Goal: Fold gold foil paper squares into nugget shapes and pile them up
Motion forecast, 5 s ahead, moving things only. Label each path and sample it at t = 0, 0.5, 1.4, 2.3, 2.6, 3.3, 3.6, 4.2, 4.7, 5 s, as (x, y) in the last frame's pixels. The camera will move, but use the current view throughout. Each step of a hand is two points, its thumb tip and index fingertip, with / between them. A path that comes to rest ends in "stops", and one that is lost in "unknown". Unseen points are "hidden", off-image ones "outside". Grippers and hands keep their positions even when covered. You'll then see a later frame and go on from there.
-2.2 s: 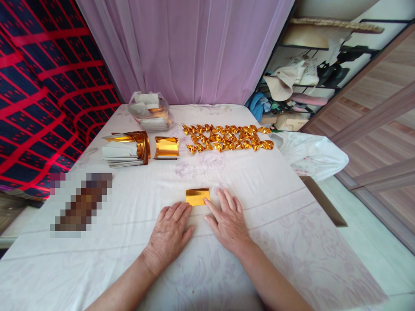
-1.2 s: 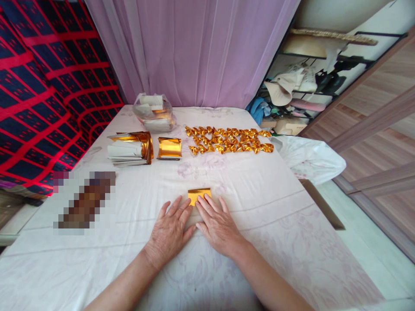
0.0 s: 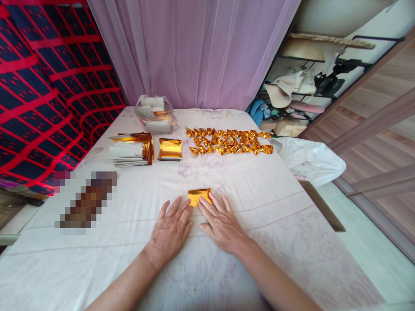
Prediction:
left hand: (189, 220)/(193, 209) (189, 219)/(192, 209) (191, 219)/(192, 208) (191, 219)/(192, 208) (190, 220)/(193, 208) (188, 219)/(195, 206) (189, 222)/(199, 209) (191, 221)/(198, 210) (199, 228)/(199, 208) (200, 228)/(197, 208)
right hand: (200, 224)/(197, 204) (215, 218)/(210, 204) (215, 198)/(210, 188) (213, 198)/(208, 192) (212, 199)/(209, 196) (216, 200)/(214, 196) (218, 198)/(217, 192) (215, 198)/(211, 187) stops

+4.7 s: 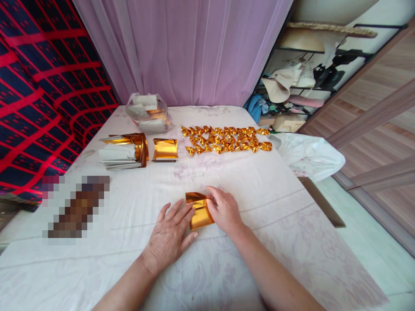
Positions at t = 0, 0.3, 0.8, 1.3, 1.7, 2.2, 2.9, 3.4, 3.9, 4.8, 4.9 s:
gold foil paper square with white back: (200, 211) (200, 209) (199, 209) (200, 209) (200, 209) (199, 207) (198, 202) stops
left hand: (196, 232)/(195, 211) (197, 232)/(194, 211) (197, 229)/(193, 210) (196, 229)/(194, 213) (196, 229)/(193, 212) (192, 226)/(193, 212) (194, 233)/(202, 217) (204, 238)/(203, 214) stops
right hand: (211, 199)/(205, 189) (211, 199)/(206, 188) (208, 203)/(203, 205) (208, 202)/(205, 203) (221, 208)/(207, 205) (214, 213)/(208, 210) (211, 204)/(211, 209) stops

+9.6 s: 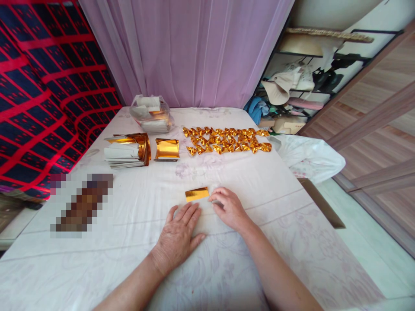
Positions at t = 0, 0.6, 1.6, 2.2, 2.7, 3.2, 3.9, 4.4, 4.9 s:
left hand: (205, 234)/(201, 211) (205, 234)/(202, 211) (201, 231)/(201, 213) (197, 232)/(199, 214) (190, 232)/(193, 215) stops
right hand: (215, 204)/(209, 202) (214, 203)/(209, 204) (214, 203)/(209, 203) (214, 204)/(209, 203) (214, 203)/(209, 203) (215, 203)/(210, 203) (200, 209)/(205, 206) (210, 206)/(212, 204) (220, 202)/(214, 197)

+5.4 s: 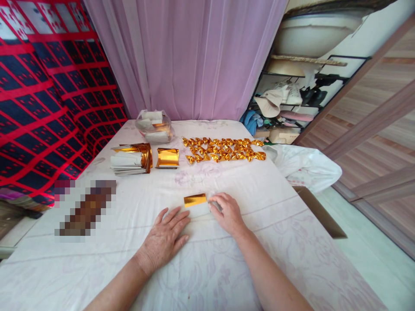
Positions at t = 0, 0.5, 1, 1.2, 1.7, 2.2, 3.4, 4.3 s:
gold foil paper square with white back: (196, 204) (195, 203) (196, 204) (195, 204) (194, 206) (195, 209) (196, 213) (201, 205)
left hand: (187, 235)/(190, 221) (186, 235)/(190, 221) (186, 236)/(190, 221) (187, 238)/(191, 221) (184, 234)/(187, 211) (187, 237)/(190, 215) (187, 238)/(191, 220) (198, 229)/(201, 216)
right hand: (211, 204)/(209, 201) (208, 207)/(206, 202) (209, 207)/(205, 202) (209, 208)/(206, 206) (214, 212)/(209, 213) (216, 219)/(207, 220) (208, 208)/(204, 196) (211, 204)/(212, 189)

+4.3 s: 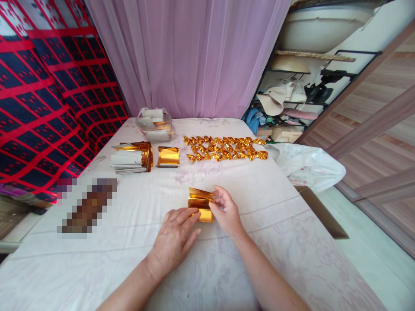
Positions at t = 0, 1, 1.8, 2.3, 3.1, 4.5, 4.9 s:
left hand: (197, 229)/(201, 216) (193, 207)/(193, 209) (187, 212)/(183, 202) (196, 225)/(199, 215) (194, 230)/(200, 217) (194, 224)/(196, 223) (193, 218)/(196, 213)
right hand: (211, 204)/(213, 188) (208, 211)/(203, 201) (209, 206)/(207, 203) (209, 206)/(206, 199) (209, 213)/(204, 213) (209, 225)/(205, 218) (210, 213)/(209, 216)

